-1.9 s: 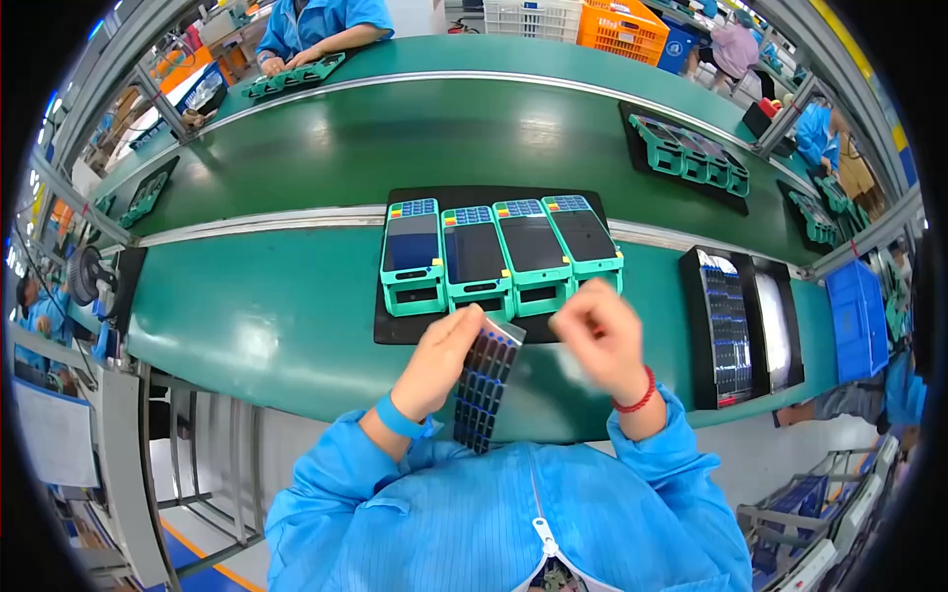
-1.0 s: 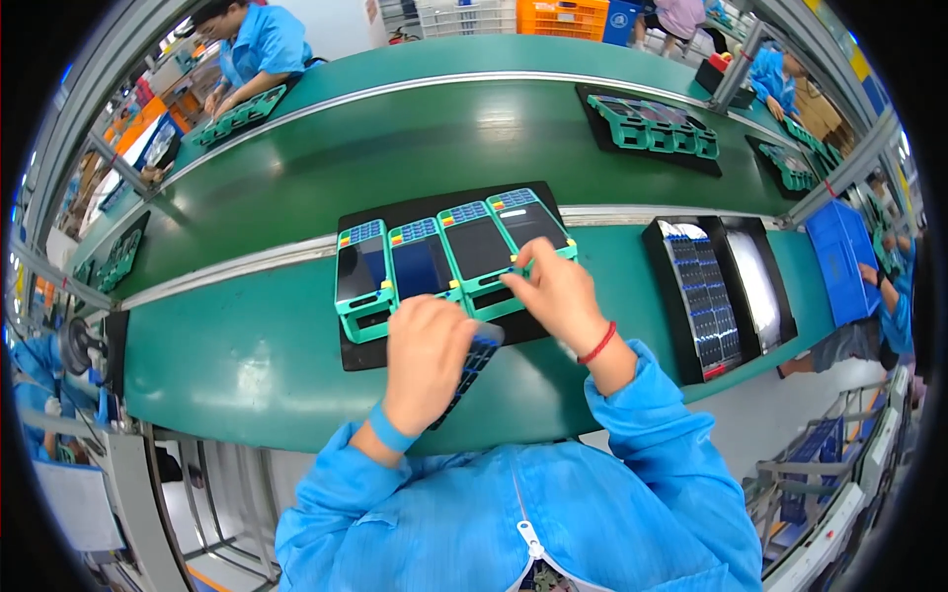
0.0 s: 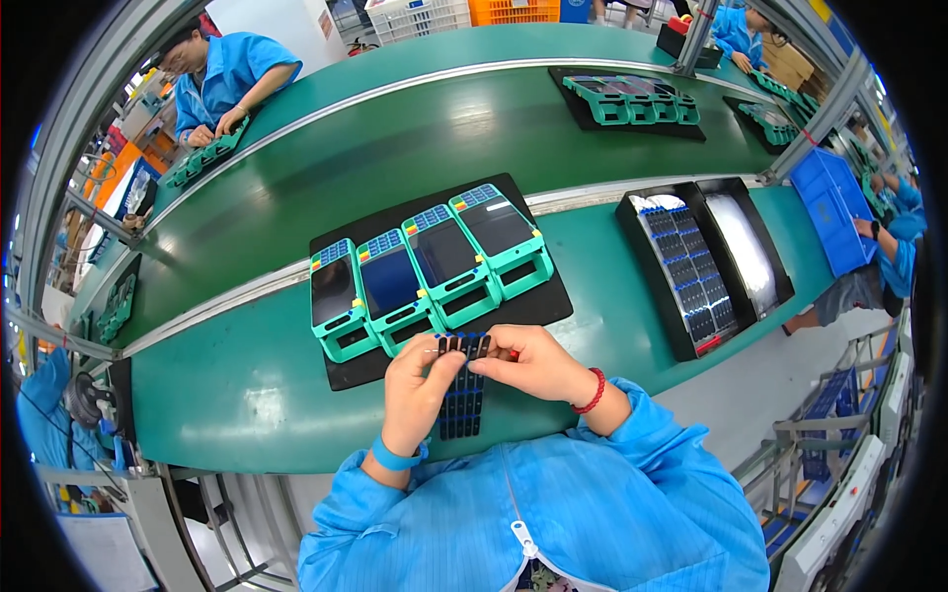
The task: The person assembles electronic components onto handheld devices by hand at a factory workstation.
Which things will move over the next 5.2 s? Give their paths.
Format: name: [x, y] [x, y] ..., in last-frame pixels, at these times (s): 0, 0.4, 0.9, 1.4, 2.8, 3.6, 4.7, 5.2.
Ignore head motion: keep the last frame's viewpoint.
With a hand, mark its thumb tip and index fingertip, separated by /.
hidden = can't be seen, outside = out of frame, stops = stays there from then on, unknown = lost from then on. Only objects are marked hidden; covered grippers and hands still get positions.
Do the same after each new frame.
sheet of black stickers with blue tabs: [462, 388] [465, 373] [525, 310] hidden [405, 345] [439, 351] [433, 350] [431, 353]
left hand: [457, 360]/[457, 354] [464, 351]/[455, 350] [515, 317]/[501, 316] [513, 316]/[497, 313] [379, 292]/[401, 300] [428, 312]/[437, 321] stops
right hand: [473, 370]/[484, 365] [499, 349]/[503, 338] [532, 248]/[538, 243] [528, 239]/[544, 219] [452, 274]/[432, 279] [446, 311]/[454, 316] stops

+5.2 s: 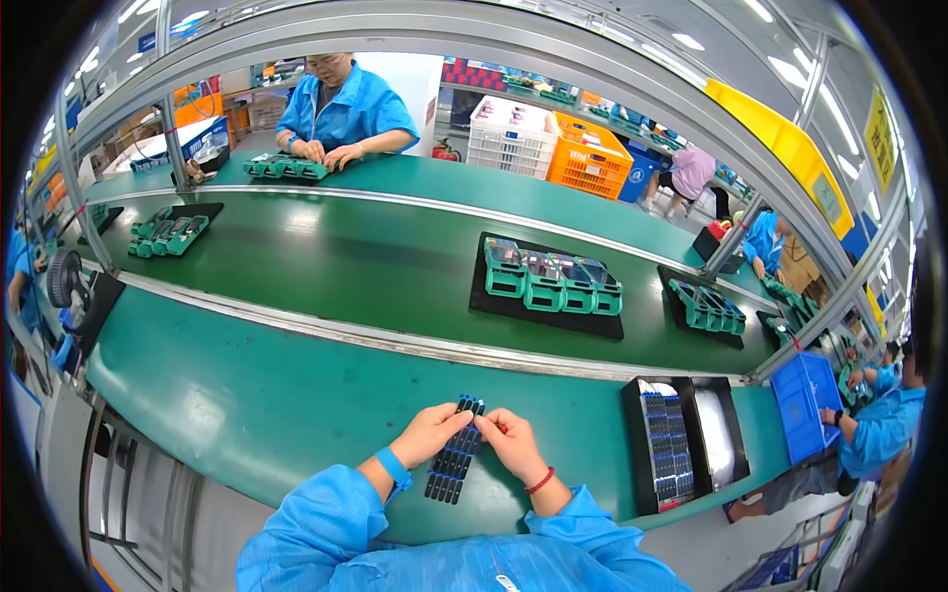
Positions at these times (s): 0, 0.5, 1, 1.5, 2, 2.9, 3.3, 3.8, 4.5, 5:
sheet of black stickers with blue tabs: [453, 450] [452, 451] [434, 447] [424, 444] [421, 444] [388, 444] [387, 445] [368, 457] [312, 453] [313, 399]
black foam tray: [289, 169] [289, 169] [289, 169] [289, 169] [289, 169] [289, 169] [333, 267] [341, 302] [416, 369] [416, 369]
green handheld terminal casing: hidden hidden hidden [250, 274] [250, 274] [250, 274] [256, 278] [257, 295] [334, 368] [338, 353]
green handheld terminal casing: hidden hidden hidden [278, 270] [278, 270] [278, 270] [284, 277] [283, 303] [372, 386] [374, 370]
green handheld terminal casing: hidden hidden hidden [311, 261] [311, 261] [311, 261] [319, 270] [315, 307] [428, 394] [421, 383]
green handheld terminal casing: hidden hidden hidden [352, 257] [352, 257] [352, 257] [358, 269] [355, 315] [467, 400] [462, 388]
left hand: [468, 415]/[471, 423] [465, 417]/[469, 425] [448, 415]/[450, 424] [438, 413]/[441, 422] [435, 411]/[437, 422] [406, 414]/[407, 421] [411, 413]/[404, 423] [397, 439]/[400, 438] [357, 439]/[366, 430] [351, 422]/[362, 413]
right hand: [478, 421]/[478, 427] [475, 422]/[476, 429] [457, 420]/[459, 427] [448, 418]/[449, 425] [444, 418]/[446, 424] [390, 257]/[386, 264] [389, 286]/[395, 287] [372, 346]/[379, 351] [472, 439]/[497, 409] [432, 436]/[442, 403]

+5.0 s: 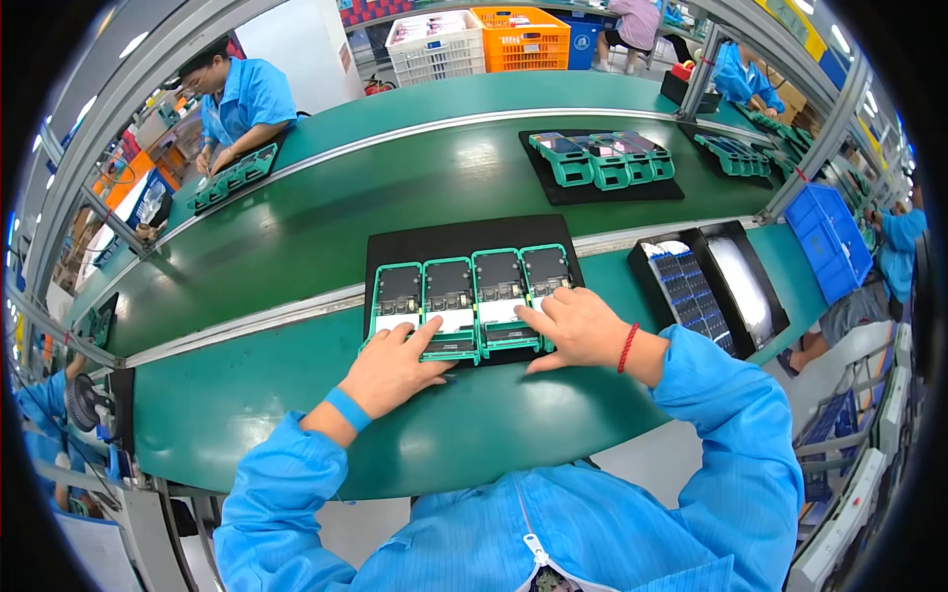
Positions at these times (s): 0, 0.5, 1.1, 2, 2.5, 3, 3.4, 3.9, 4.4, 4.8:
sheet of black stickers with blue tabs: [390, 375] [367, 306] [383, 398] [382, 365] [411, 405] [371, 400] [377, 376] [374, 386] [371, 397] [394, 398]
green handheld terminal casing: [396, 306] [406, 300] [419, 292] stops
green handheld terminal casing: [449, 308] [377, 241] [374, 293] [369, 302] stops
green handheld terminal casing: [504, 300] [543, 235] [533, 259] [528, 262] stops
green handheld terminal casing: [551, 289] [515, 286] [473, 284] stops
left hand: [439, 380]/[447, 364] [363, 260]/[367, 264] [358, 355]/[370, 354] [357, 333]/[355, 315] [407, 383]/[406, 385] [361, 374]/[360, 381] [369, 373]/[360, 374] [376, 376]/[364, 382] [363, 373]/[361, 370] [389, 371]/[388, 376]
right hand: [536, 355]/[535, 313] [553, 235]/[554, 221] [565, 342]/[580, 305] [523, 346]/[548, 269] [466, 366]/[464, 346] [388, 327]/[393, 322] [380, 324]/[385, 320] [386, 322]/[392, 321] [385, 321]/[393, 297] [404, 363]/[408, 358]

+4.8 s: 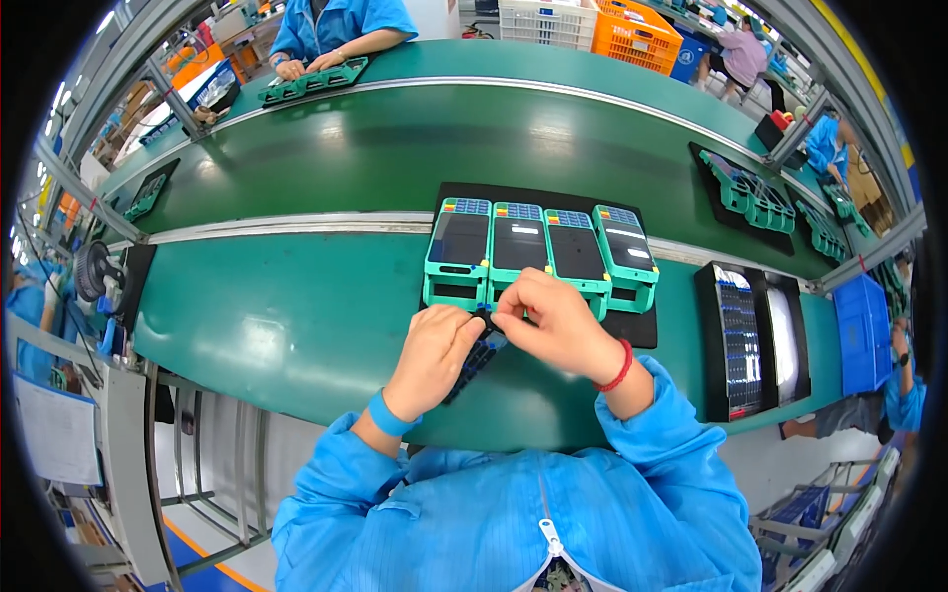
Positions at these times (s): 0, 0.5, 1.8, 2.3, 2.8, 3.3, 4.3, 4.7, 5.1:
sheet of black stickers with blue tabs: [477, 355] [506, 340] [554, 357] [555, 369] [556, 381] [614, 339] [469, 344] [466, 324] [498, 335]
black foam tray: [541, 266] [541, 266] [541, 266] [541, 266] [541, 266] [541, 266] [578, 260] [595, 148] [646, 145]
green handheld terminal casing: [520, 252] [520, 252] [520, 252] [520, 252] [520, 252] [520, 252] [530, 250] [556, 133] [596, 134]
green handheld terminal casing: [459, 253] [459, 253] [459, 253] [459, 253] [459, 253] [459, 253] [493, 237] [524, 122] [579, 117]
green handheld terminal casing: [625, 256] [625, 256] [625, 256] [625, 256] [625, 256] [625, 256] [659, 255] [655, 139] [697, 143]
green handheld terminal casing: [576, 259] [576, 259] [576, 259] [576, 259] [576, 259] [576, 259] [611, 258] [608, 140] [684, 139]
left hand: [479, 325]/[472, 329] [504, 324]/[492, 324] [559, 333]/[548, 333] [564, 333]/[547, 326] [569, 320]/[581, 337] [626, 325]/[606, 325] [435, 267]/[472, 297] [438, 251]/[476, 264] [470, 271]/[498, 286]
right hand: [502, 323]/[507, 318] [536, 274]/[540, 275] [600, 283]/[603, 284] [598, 283]/[620, 274] [603, 332]/[608, 331] [643, 270]/[643, 273] [545, 310]/[522, 333] [556, 172]/[549, 186] [498, 325]/[498, 313]

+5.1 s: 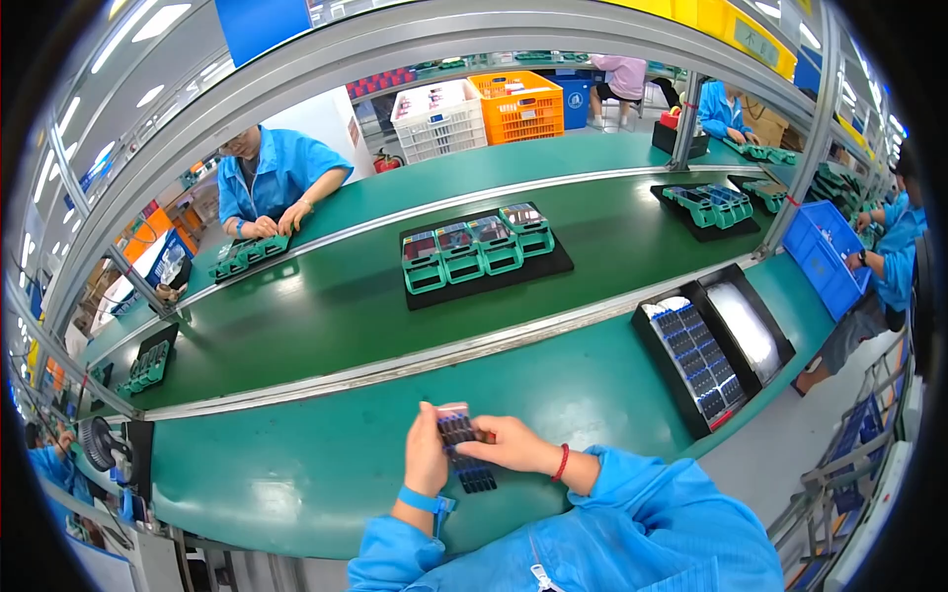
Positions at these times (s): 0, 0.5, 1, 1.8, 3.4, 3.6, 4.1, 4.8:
sheet of black stickers with blue tabs: [465, 448] [492, 435] [481, 445] [473, 435] [336, 448] [334, 462] [418, 506] [421, 467]
black foam tray: [252, 256] [252, 256] [252, 256] [252, 256] [268, 341] [294, 353] [421, 380] [421, 380]
green handheld terminal casing: hidden hidden hidden [232, 352] [210, 366] [222, 383] [319, 429] [339, 419]
green handheld terminal casing: hidden hidden hidden [257, 354] [239, 363] [257, 380] [376, 420] [394, 412]
green handheld terminal casing: hidden hidden hidden [283, 347] [259, 359] [276, 374] [445, 394] [445, 387]
green handheld terminal casing: hidden hidden hidden [310, 344] [302, 352] [333, 363] [529, 372] [494, 368]
left hand: [423, 404]/[453, 408] [478, 424]/[471, 411] [474, 422]/[472, 409] [467, 417]/[474, 414] [312, 434]/[325, 430] [320, 448]/[340, 445] [417, 512]/[416, 502] [408, 482]/[401, 470]
right hand: [460, 441]/[460, 430] [485, 422]/[480, 419] [480, 427]/[484, 430] [493, 408]/[500, 407] [307, 355]/[312, 359] [350, 361]/[354, 369] [565, 365]/[573, 345] [485, 436]/[477, 398]

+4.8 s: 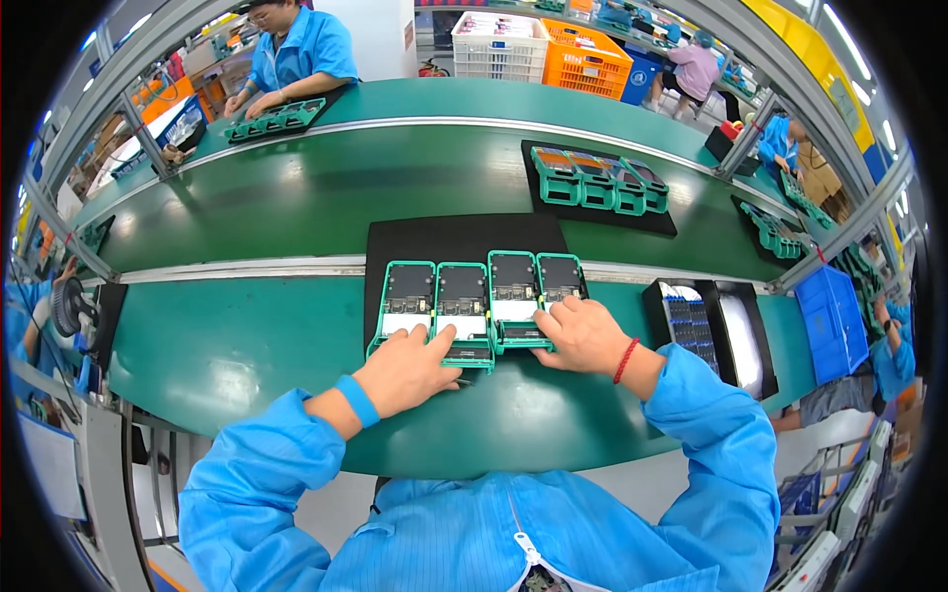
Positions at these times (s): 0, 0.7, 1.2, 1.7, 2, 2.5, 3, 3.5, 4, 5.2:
sheet of black stickers with blue tabs: [465, 377] [380, 270] [360, 329] [386, 350] [426, 384] [379, 352] [388, 359] [398, 367] [441, 363] [479, 367]
green handheld terminal casing: [404, 308] [422, 260] [443, 284] stops
green handheld terminal casing: [462, 312] [364, 246] [389, 279] stops
green handheld terminal casing: [515, 299] [562, 239] [544, 258] stops
green handheld terminal casing: [563, 293] [513, 258] [497, 274] stops
left hand: [449, 391]/[442, 377] [345, 262]/[362, 251] [342, 309]/[355, 303] [377, 334]/[382, 331] [419, 368]/[417, 363] [374, 349]/[365, 353] [383, 346]/[370, 350] [393, 347]/[392, 340] [436, 355]/[425, 356] [474, 342]/[467, 342]
right hand: [535, 358]/[539, 318] [590, 249]/[568, 244] [557, 341]/[585, 262] [543, 316]/[564, 281] [450, 367]/[454, 354] [389, 285]/[394, 284] [406, 284]/[419, 264] [423, 333]/[428, 326] [462, 304]/[465, 303] [534, 299]/[539, 296]

